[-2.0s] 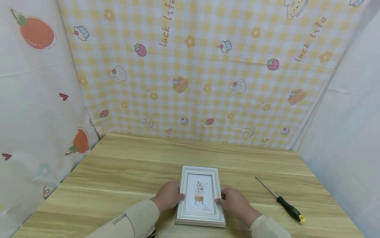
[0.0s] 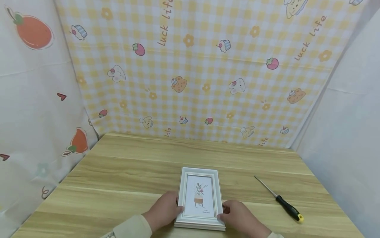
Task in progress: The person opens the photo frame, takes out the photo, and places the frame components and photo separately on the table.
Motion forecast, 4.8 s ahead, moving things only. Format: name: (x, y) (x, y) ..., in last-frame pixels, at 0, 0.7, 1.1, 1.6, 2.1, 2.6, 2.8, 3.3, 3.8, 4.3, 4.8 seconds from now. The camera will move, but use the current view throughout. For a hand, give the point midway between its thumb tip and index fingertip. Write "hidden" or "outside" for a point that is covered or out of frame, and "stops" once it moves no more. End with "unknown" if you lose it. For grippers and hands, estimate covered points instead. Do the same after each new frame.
white picture frame: (200, 197) (200, 198) (200, 198) (200, 198) (199, 192) (196, 183) (196, 180) (197, 172) (197, 165) (197, 160) (196, 156)
left hand: (182, 208) (181, 208) (181, 208) (180, 207) (179, 203) (176, 195) (176, 192) (176, 183) (177, 175) (177, 169) (177, 165)
right hand: (217, 218) (217, 219) (218, 220) (217, 220) (217, 214) (214, 205) (212, 201) (213, 191) (212, 183) (212, 177) (212, 172)

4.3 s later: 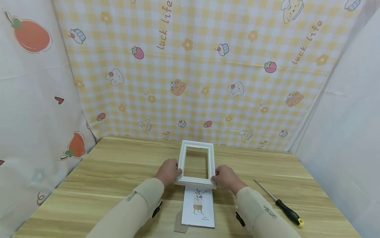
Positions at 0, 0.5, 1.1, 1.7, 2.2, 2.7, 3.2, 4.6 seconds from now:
left hand: (176, 172) (176, 168) (177, 165) (178, 166) (177, 166) (177, 165) (178, 165) (174, 167)
right hand: (211, 181) (212, 176) (213, 171) (213, 172) (213, 172) (213, 171) (213, 170) (217, 168)

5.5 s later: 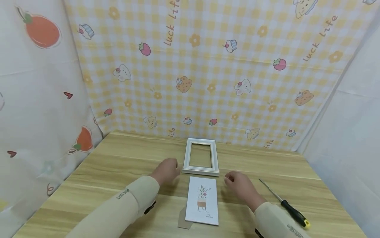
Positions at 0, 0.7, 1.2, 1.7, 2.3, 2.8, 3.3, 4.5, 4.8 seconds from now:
photo of a potted plant: (202, 200) (202, 200) (202, 200) (202, 200) (202, 200) (204, 199) (205, 198) (204, 207) (204, 207)
left hand: (176, 171) (178, 190) (178, 200) (183, 205) (185, 205) (189, 203) (190, 201) (191, 201) (192, 197)
right hand: (225, 180) (225, 198) (223, 206) (219, 207) (216, 209) (217, 207) (217, 205) (218, 200) (218, 198)

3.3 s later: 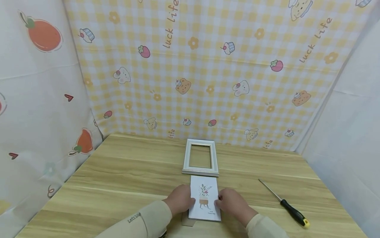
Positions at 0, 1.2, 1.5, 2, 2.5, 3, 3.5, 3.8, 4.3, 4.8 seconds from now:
clear cover sheet: (204, 198) (204, 198) (204, 198) (204, 197) (197, 196) (185, 195) (177, 194) (173, 193) (169, 195) (168, 197)
left hand: (190, 202) (191, 201) (192, 197) (189, 197) (183, 196) (171, 196) (162, 195) (156, 195) (152, 195) (152, 199)
right hand: (216, 205) (218, 200) (218, 198) (216, 199) (211, 198) (198, 197) (190, 197) (186, 196) (180, 195) (179, 196)

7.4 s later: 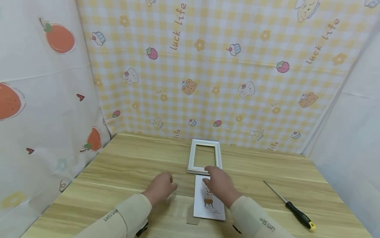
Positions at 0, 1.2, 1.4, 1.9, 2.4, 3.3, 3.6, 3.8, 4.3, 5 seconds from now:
photo of a potted plant: (208, 198) (208, 198) (208, 198) (212, 196) (212, 193) (214, 194) (215, 196) (215, 196) (218, 197) (215, 197)
left hand: (171, 188) (190, 195) (192, 197) (195, 198) (196, 197) (197, 197) (197, 196) stops
right hand: (202, 177) (226, 200) (225, 202) (223, 204) (221, 203) (221, 204) (221, 204) (220, 204) (222, 201) (222, 201)

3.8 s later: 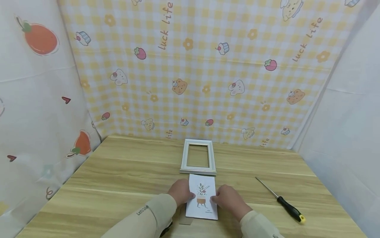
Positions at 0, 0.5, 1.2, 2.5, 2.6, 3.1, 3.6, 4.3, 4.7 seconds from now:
right hand: (213, 203) (215, 200) (215, 200) (215, 195) stops

